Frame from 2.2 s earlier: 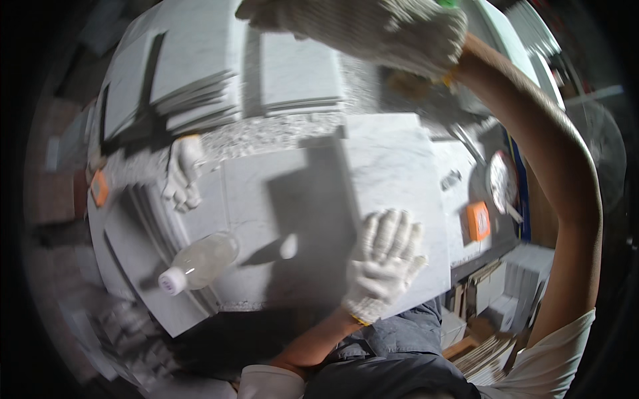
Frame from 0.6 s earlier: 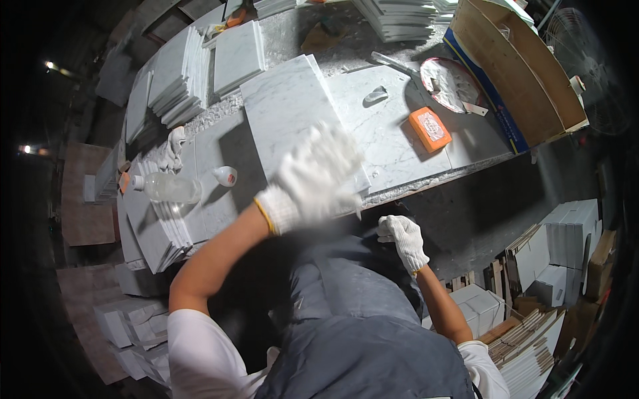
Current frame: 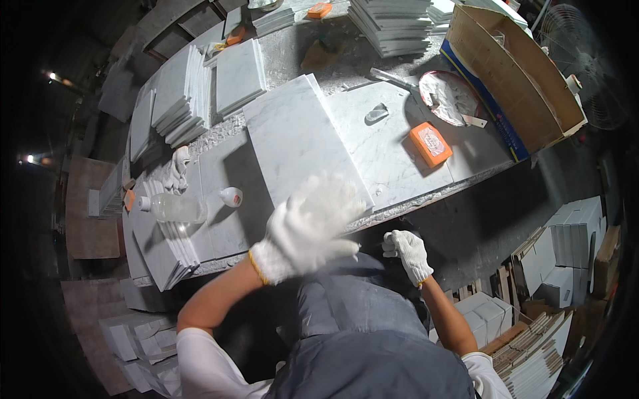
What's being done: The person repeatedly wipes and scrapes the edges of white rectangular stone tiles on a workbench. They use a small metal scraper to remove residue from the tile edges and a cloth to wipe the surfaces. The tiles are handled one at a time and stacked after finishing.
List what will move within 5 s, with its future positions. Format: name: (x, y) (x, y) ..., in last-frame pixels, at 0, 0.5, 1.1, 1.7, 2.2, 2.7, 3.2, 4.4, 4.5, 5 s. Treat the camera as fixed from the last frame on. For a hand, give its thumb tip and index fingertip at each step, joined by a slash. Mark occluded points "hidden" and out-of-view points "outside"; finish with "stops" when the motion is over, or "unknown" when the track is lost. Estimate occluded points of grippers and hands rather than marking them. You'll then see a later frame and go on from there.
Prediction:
small crumpled white cloth: (376, 115) (376, 115) (376, 115) (376, 115) (376, 115) (377, 117) (378, 97) hidden hidden (376, 143)
left hand: (356, 245)/(356, 203) (321, 134)/(310, 97) (365, 301)/(362, 294) (302, 183)/(288, 152) (277, 244)/(272, 230) (307, 230)/(302, 210) (308, 229)/(306, 214) (315, 226)/(309, 205) (313, 228)/(306, 213) (252, 228)/(257, 215)
right hand: (393, 230)/(386, 240) (398, 224)/(391, 232) (393, 231)/(390, 228) (394, 229)/(387, 242) (408, 204)/(411, 191) (381, 122)/(379, 112) (377, 98)/(377, 94) (304, 172)/(305, 165) (331, 165)/(334, 157) (393, 149)/(390, 131)

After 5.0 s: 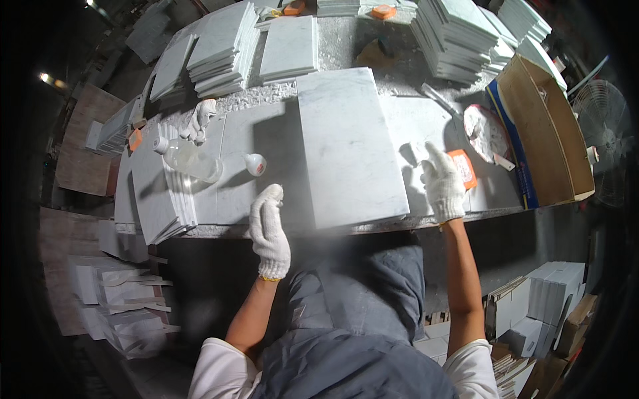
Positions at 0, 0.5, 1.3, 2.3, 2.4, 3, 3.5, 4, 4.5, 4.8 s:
white rectangular marble tile: (349, 147) (349, 147) (337, 146) (384, 110) (386, 104) (341, 76) (145, 81) (170, 76) (177, 74) (178, 78)
left hand: (274, 203)/(281, 190) (295, 184)/(300, 176) (298, 157)/(301, 168) (340, 144)/(328, 152) (344, 135)/(329, 141) (308, 121)/(287, 138) (119, 108)/(125, 110) (150, 89)/(155, 93) (152, 80)/(150, 87) (162, 74)/(155, 79)
right hand: (426, 164)/(427, 147) (405, 202)/(407, 181) (364, 233)/(376, 210) (418, 135)/(407, 142) (424, 121)/(413, 131) (387, 75)/(373, 84) (326, 119)/(326, 94) (340, 133)/(332, 115) (347, 135)/(337, 120) (350, 139)/(340, 124)

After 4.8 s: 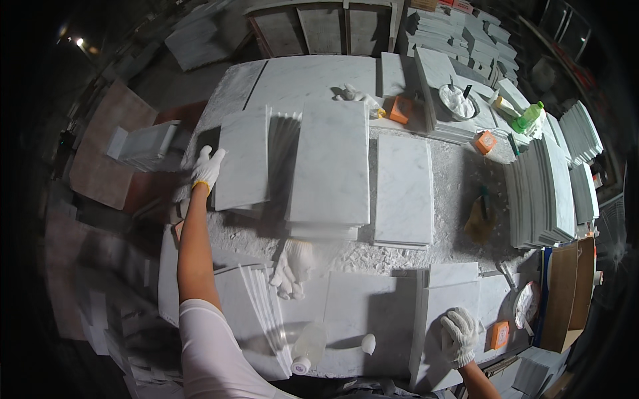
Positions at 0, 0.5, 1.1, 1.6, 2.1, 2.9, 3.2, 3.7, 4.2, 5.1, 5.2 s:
left hand: (221, 150)/(208, 147) (222, 149)/(214, 148) (231, 142)/(222, 139) (244, 166)/(241, 157) outside/(395, 373) (437, 371)/(444, 347) (442, 367)/(445, 340) outside outside/(442, 398) outside (410, 396)/(410, 394)
right hand: (445, 331)/(444, 321) (445, 333)/(443, 324) (447, 335)/(446, 324) (442, 329)/(443, 318) (417, 343)/(416, 322) (486, 364)/(484, 355) (475, 373)/(475, 362) (495, 393)/(495, 387) unknown

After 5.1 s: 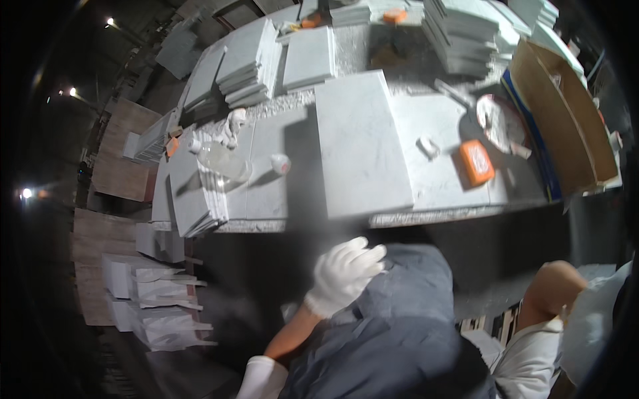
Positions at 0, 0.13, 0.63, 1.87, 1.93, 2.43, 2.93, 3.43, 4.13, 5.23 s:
small white squeeze bottle: (281, 164) (281, 164) (279, 168) (273, 167) (274, 167) (273, 167) (274, 167) (282, 168) (285, 164) (297, 136)
small metal scraper blade: (520, 151) (520, 151) (520, 151) (519, 144) (517, 140) (506, 131) (508, 133) (458, 116) (351, 86) (354, 84)
left hand: (382, 267)/(383, 252) (340, 235)/(334, 224) (291, 175)/(268, 172) (283, 164)/(270, 170) (283, 164)/(269, 171) (282, 164)/(268, 170) (283, 163)/(269, 170) (292, 164)/(279, 170) (297, 162)/(285, 168) (307, 135)/(292, 136)
right hand: (469, 299)/(479, 272) (503, 239)/(527, 198) (439, 214)/(445, 200) (528, 151)/(528, 149) (525, 147)/(526, 144) (514, 137)/(514, 135) (517, 139)/(516, 138) (469, 116)/(465, 113) (366, 85)/(367, 84) (365, 92)/(359, 79)

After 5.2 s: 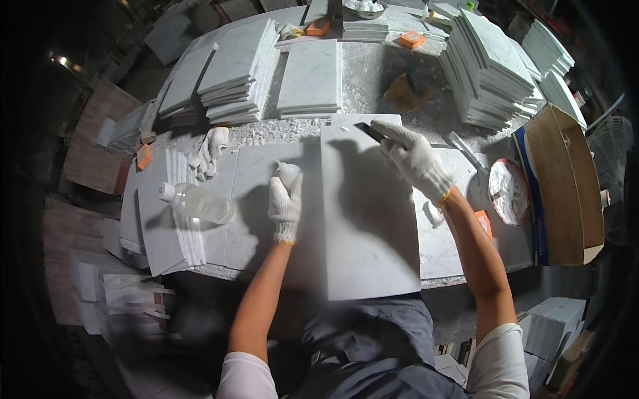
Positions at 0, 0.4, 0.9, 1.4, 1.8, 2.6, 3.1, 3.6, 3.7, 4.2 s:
small white squeeze bottle: (288, 176) (287, 177) (287, 177) (290, 174) (300, 138) (311, 132) stops
small metal scraper blade: (368, 131) (358, 137) (351, 126) (367, 145) (360, 180) stops
left hand: (300, 175)/(281, 171) (300, 179)/(279, 175) (300, 178)/(278, 173) (301, 175)/(283, 168) (306, 149)/(291, 128) (299, 138)/(297, 133) (301, 136)/(296, 130) stops
right hand: (382, 146)/(375, 125) (368, 152)/(365, 134) (362, 142)/(358, 128) (376, 171)/(365, 149) (372, 205)/(361, 177) (372, 202)/(367, 180) (371, 203)/(366, 176) (373, 204)/(363, 171) (373, 204)/(363, 171) (371, 201)/(371, 182)

